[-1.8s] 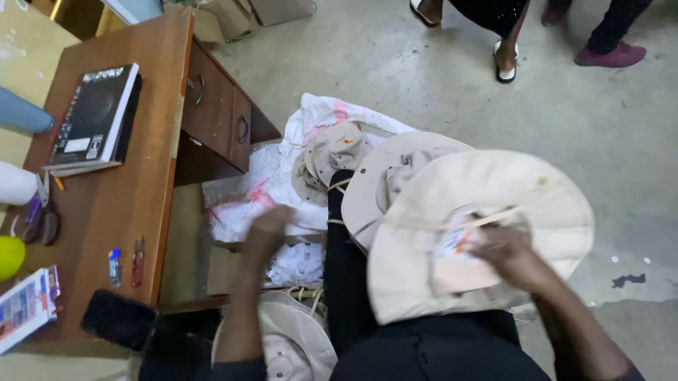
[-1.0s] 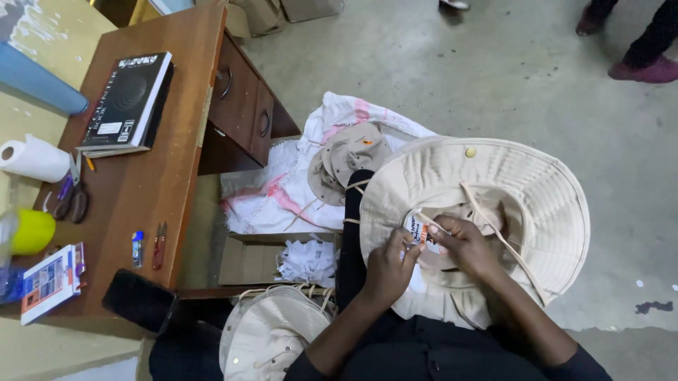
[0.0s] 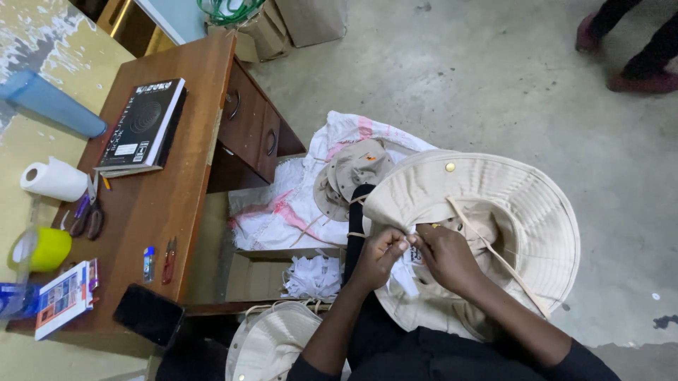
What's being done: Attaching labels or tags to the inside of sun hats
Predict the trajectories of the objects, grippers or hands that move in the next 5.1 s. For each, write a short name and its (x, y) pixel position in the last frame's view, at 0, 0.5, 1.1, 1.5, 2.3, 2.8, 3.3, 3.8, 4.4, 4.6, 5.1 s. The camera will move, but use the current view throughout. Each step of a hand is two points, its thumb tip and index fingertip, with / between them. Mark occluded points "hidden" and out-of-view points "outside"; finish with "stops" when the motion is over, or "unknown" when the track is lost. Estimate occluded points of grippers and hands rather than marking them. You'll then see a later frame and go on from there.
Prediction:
red thread snips: (168, 261) (168, 261) (168, 261) (168, 261) (168, 259) (342, 249) (382, 239) (380, 235) (383, 239) (383, 249) (399, 277)
large white label piece: (404, 275) (400, 271) (357, 269) hidden hidden hidden hidden hidden hidden hidden hidden
narrow white label strip: hidden hidden (408, 271) (408, 271) (408, 271) (408, 271) (408, 271) (409, 264) (410, 256) (410, 256) hidden
left hand: (406, 241)/(406, 247) (421, 241)/(406, 247) (363, 237)/(360, 247) (289, 238)/(285, 249) (176, 244)/(165, 250) (363, 249)/(351, 238) (399, 239)/(398, 245) (397, 239)/(395, 246) (391, 228)/(392, 238) (391, 246)/(395, 233) (397, 260)/(407, 258)
right hand: (410, 238)/(422, 247) (413, 227)/(423, 246) (409, 224)/(418, 239) (417, 255)/(416, 232) (423, 242)/(425, 244) (419, 229)/(420, 224) (409, 247)/(413, 241) (398, 247)/(411, 244) (413, 241)/(416, 253) (410, 240)/(416, 256) (411, 250)/(420, 256)

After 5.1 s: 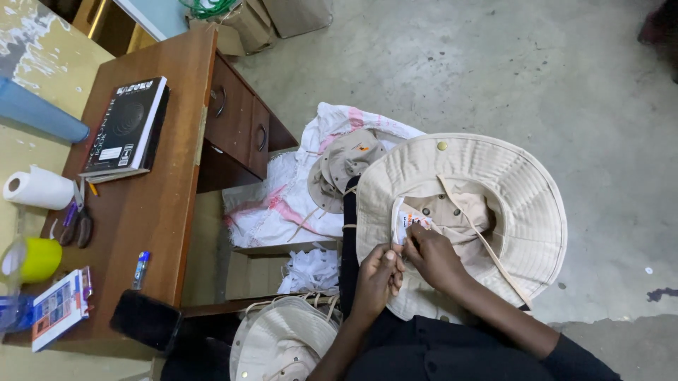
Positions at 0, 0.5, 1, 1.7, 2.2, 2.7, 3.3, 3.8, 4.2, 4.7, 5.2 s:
red thread snips: (394, 269) (401, 266) (400, 276) (402, 269) (400, 270) (401, 262) (402, 263) (401, 264) (401, 261) (401, 261) (400, 252)
left hand: (392, 253)/(401, 250) (398, 257)/(411, 266) (400, 263)/(412, 270) (402, 259)/(411, 266) (399, 258)/(411, 266) (401, 256)/(412, 263) (399, 253)/(411, 261) (399, 251)/(410, 262) (401, 251)/(411, 258) stops

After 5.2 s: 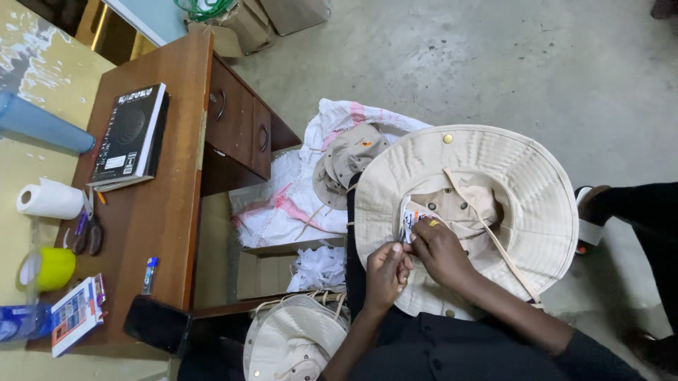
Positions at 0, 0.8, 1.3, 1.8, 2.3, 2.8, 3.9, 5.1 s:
red thread snips: (402, 248) (400, 242) (401, 240) (403, 239) (399, 239) (402, 236) stops
right hand: (411, 234)/(419, 245) (413, 236)/(413, 242) (410, 235)/(411, 242) (412, 237)/(411, 242) (408, 235)/(409, 234) stops

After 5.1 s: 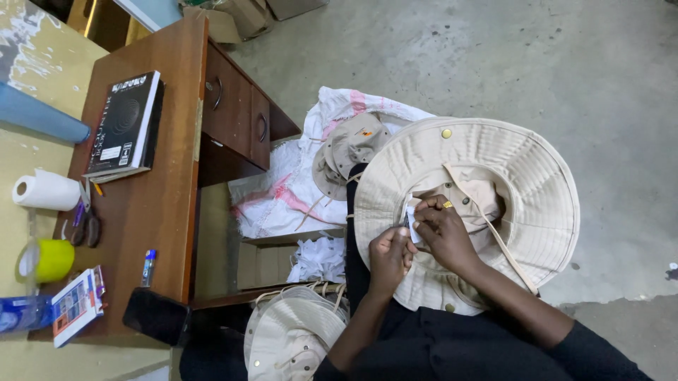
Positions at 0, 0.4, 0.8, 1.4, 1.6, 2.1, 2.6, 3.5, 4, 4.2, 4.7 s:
beige sun hat with chin cord: (466, 214) (466, 214) (466, 214) (467, 214) (466, 213) (466, 212) (466, 214) (423, 214) (320, 214) (258, 217) (316, 205)
red thread snips: (406, 225) (405, 226) (406, 224) (406, 221) (406, 222) (407, 221) (404, 224) (327, 236) (262, 262) (211, 281) (311, 267)
narrow white label strip: (413, 223) (413, 225) (413, 224) (414, 223) (414, 224) (418, 225) (421, 220) (459, 229) (364, 258) (337, 282) hidden
left hand: (405, 228)/(414, 246) (399, 230)/(410, 236) (404, 226)/(414, 235) (402, 224)/(412, 227) (402, 224)/(412, 228) (404, 221)/(414, 231) (401, 222)/(410, 224) (345, 232)/(344, 233) (268, 245)/(270, 249) (212, 260)/(218, 263) (314, 248)/(323, 254)
right hand: (413, 225)/(413, 224) (413, 226)/(413, 224) (415, 225)/(414, 223) (415, 225)/(415, 223) (415, 225)/(415, 223) (418, 223)/(418, 224) (420, 217)/(419, 218) (462, 225)/(461, 237) (365, 254)/(360, 255) (338, 277)/(318, 272) (331, 245)/(327, 241)

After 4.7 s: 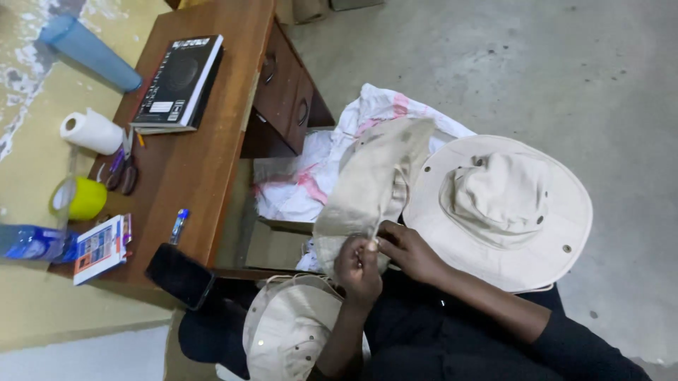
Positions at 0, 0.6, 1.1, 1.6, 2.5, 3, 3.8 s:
beige sun hat with chin cord: (371, 196) (374, 190) (388, 193) (364, 206) (371, 190) (490, 136) (465, 208)
red thread snips: (358, 257) (339, 236) (337, 228) (355, 235) (397, 281) (443, 331) (463, 253)
left hand: (366, 239)/(372, 247) (356, 229)/(358, 233) (358, 223)/(359, 229) (374, 233)/(375, 240) (420, 278)/(417, 290) (468, 332)/(461, 330) (464, 262)/(457, 244)
right hand: (375, 239)/(369, 235) (409, 233)/(405, 230) (394, 253)/(386, 253) (424, 234)/(417, 223) (404, 218)/(390, 207) (456, 193)/(438, 167) (479, 247)/(470, 235)

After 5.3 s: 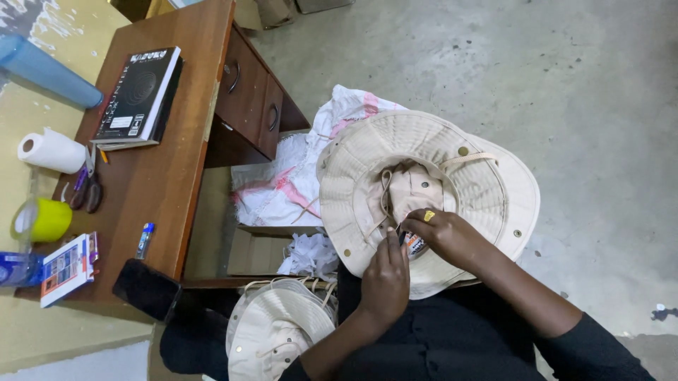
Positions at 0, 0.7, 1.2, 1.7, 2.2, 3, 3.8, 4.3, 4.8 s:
beige sun hat with chin cord: (411, 201) (412, 202) (406, 202) (362, 202) (291, 336) (270, 340) stops
beige sun hat with chin cord: (519, 196) (519, 196) (519, 196) (519, 196) (519, 196) (519, 196) (519, 196) (449, 202) (436, 199)
red thread snips: (403, 238) (402, 234) (379, 222) (350, 230) (345, 250) (335, 285) (370, 241) (388, 218) (457, 289)
narrow white label strip: hidden hidden hidden (442, 244) (414, 247) (383, 262) hidden hidden hidden
left hand: (407, 246)/(393, 228) (405, 242)/(396, 227) (383, 230)/(375, 213) (365, 223)/(354, 239) (293, 356)/(288, 347) (345, 284)/(352, 249) (357, 232)/(361, 221) (386, 219)/(396, 207) (473, 282)/(477, 266)
right hand: (414, 231)/(404, 223) (413, 246)/(404, 236) (417, 232)/(417, 230) (443, 240)/(443, 241) (414, 245)/(412, 243) (384, 261)/(381, 260) (423, 260)/(414, 247) (415, 313)/(420, 317) (425, 224)/(423, 210)

